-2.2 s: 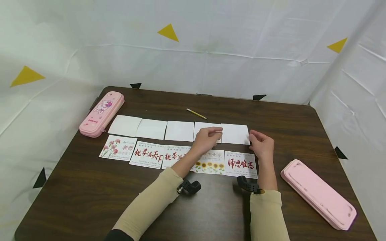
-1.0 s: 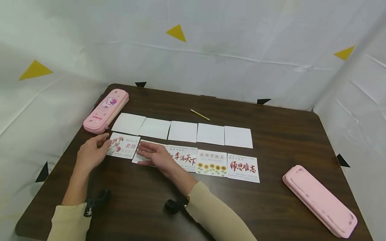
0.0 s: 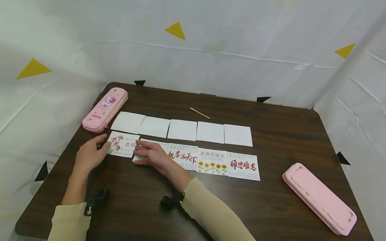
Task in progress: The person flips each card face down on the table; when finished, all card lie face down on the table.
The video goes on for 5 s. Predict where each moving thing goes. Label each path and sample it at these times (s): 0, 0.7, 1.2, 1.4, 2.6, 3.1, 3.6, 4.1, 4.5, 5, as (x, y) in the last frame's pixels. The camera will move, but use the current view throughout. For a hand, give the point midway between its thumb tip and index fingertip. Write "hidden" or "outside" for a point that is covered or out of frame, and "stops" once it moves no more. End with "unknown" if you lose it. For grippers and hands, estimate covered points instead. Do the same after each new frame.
left hand: (113, 137) (112, 137) (106, 140) (103, 141) (108, 137) (111, 138) (111, 139) (111, 139) (111, 139) (133, 146)
right hand: (140, 146) (139, 145) (137, 146) (138, 146) (137, 148) (136, 149) (135, 148) (135, 147) (139, 146) (168, 153)

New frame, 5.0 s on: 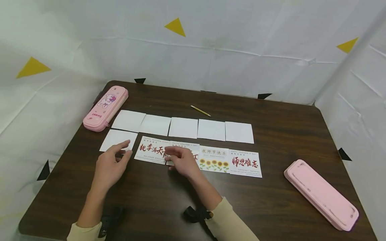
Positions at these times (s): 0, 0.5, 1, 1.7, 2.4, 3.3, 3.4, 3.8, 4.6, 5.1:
left hand: (134, 145) (141, 149) (140, 150) (140, 151) (135, 151) (135, 153) (135, 153) (134, 151) (137, 146) (141, 148)

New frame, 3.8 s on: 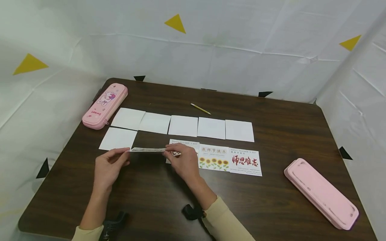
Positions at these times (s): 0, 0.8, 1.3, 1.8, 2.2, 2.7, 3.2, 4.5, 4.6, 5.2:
left hand: (134, 150) (136, 145) (140, 146) (141, 144) (140, 144) (145, 145) (162, 153) (169, 157) stops
right hand: (167, 149) (168, 150) (164, 150) (163, 150) (161, 150) (163, 152) (195, 151) (199, 155) stops

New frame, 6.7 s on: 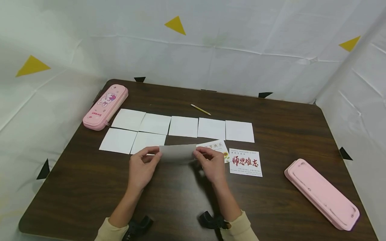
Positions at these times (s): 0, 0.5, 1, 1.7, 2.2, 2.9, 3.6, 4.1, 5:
left hand: (163, 150) (165, 147) (169, 146) (168, 147) (167, 146) (195, 159) (202, 158) (199, 158) (194, 150)
right hand: (196, 150) (197, 147) (198, 147) (196, 148) (196, 148) (230, 148) (228, 147) (229, 146) (227, 148)

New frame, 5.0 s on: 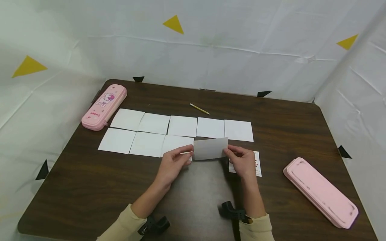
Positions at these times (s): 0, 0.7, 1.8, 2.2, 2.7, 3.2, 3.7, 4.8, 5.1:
card with four red calligraphy characters: (245, 163) (245, 163) (245, 163) (245, 163) (245, 163) (244, 162) (245, 163) (247, 158) (245, 154)
left hand: (193, 150) (198, 145) (199, 144) (200, 145) (221, 162) (232, 164) (231, 163) (227, 152) (227, 149)
right hand: (226, 147) (226, 151) (227, 150) (230, 149) (258, 160) (260, 163) (262, 164) (262, 157) (259, 153)

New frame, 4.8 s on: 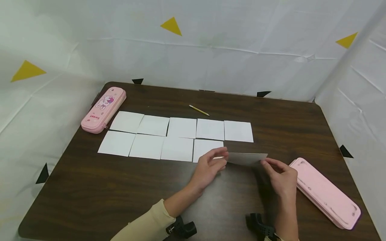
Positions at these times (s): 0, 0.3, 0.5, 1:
card with four red calligraphy characters: (247, 159) (245, 155) (243, 153) (241, 154)
left hand: (227, 154) (227, 150) (227, 146) (228, 142)

